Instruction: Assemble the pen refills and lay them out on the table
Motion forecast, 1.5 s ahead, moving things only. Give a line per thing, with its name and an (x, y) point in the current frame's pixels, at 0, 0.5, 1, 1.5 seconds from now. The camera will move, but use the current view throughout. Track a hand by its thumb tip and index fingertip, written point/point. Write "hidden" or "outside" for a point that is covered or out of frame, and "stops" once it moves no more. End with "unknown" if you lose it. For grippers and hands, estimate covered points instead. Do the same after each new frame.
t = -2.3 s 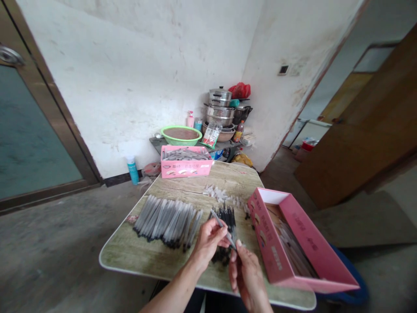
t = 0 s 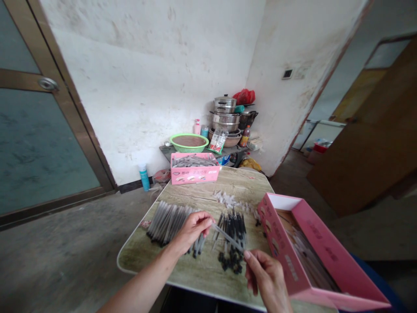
translucent pen with black end: (229, 238) (228, 245) (224, 249) (214, 247)
right hand: (246, 253)/(250, 275) (243, 262)/(244, 275) (243, 264)/(239, 280) (223, 261)/(216, 273)

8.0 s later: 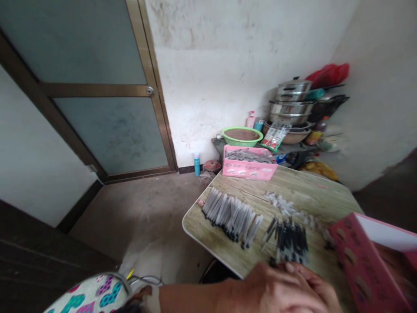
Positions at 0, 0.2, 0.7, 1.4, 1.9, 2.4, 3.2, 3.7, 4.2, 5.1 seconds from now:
translucent pen barrel: hidden hidden hidden hidden hidden (414, 285) (264, 241) (264, 243) (263, 235) (264, 234)
black ink refill: hidden hidden hidden hidden hidden hidden hidden hidden (308, 288) (283, 278)
left hand: (308, 309)/(328, 310) (249, 216)/(256, 214) (252, 208)/(259, 205) (291, 238)/(301, 237) (267, 250)/(277, 251) (267, 243)/(275, 244) (266, 237)/(267, 241) (267, 241)/(267, 243) (258, 224)/(260, 227) (262, 224)/(262, 226)
right hand: (289, 270)/(288, 280) (311, 279)/(312, 307) (336, 302)/(327, 297) outside outside outside (292, 264)/(288, 274) (285, 255)/(282, 259) (307, 286)/(309, 302) outside

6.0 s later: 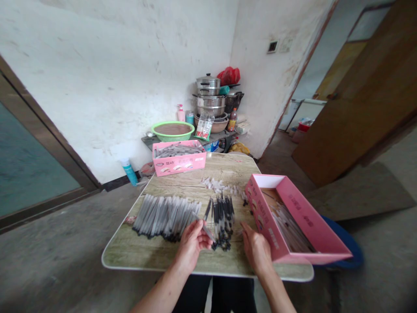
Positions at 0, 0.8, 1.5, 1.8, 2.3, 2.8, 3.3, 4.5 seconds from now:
right hand: (246, 233)/(241, 230) (234, 244)/(231, 252) (223, 242)/(223, 246) (221, 241)/(221, 244) (221, 241)/(222, 243) (225, 238)/(223, 237) (226, 239)/(222, 252) (225, 240)/(224, 254)

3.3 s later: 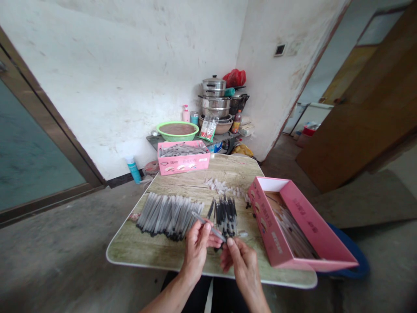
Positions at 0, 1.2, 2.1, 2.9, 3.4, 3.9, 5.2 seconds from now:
translucent pen barrel: (210, 227) (213, 228) (237, 221) (237, 227) (223, 232) (223, 234) (221, 235)
small clear pen tip: hidden hidden hidden (212, 189) (210, 208) (211, 210) hidden
left hand: (210, 224)/(211, 226) (212, 224)/(214, 226) (224, 201)/(225, 198) (213, 190)/(214, 190) (209, 206)/(210, 203) (208, 207)/(210, 204) (212, 209)/(214, 208)
right hand: (229, 240)/(225, 253) (228, 241)/(227, 255) (248, 241)/(241, 253) (249, 250)/(242, 265) unknown

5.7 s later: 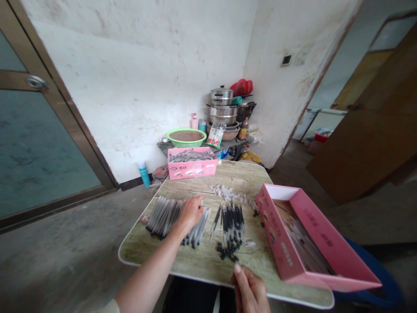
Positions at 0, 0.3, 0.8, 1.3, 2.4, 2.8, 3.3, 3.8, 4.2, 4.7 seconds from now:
translucent pen barrel: hidden hidden hidden hidden (266, 215) (259, 220) (235, 233) (225, 232) (219, 223) (217, 223)
black ink refill: hidden hidden hidden hidden (230, 233) (228, 245) (234, 270) (234, 256) hidden hidden
left hand: (202, 208)/(206, 201) (201, 213)/(204, 210) (213, 213)/(216, 210) (216, 221)/(218, 218) (233, 237)/(235, 235) (238, 244)/(238, 242) (238, 235)/(238, 226) (227, 226)/(227, 221) (222, 222)/(223, 220) (223, 224)/(222, 223)

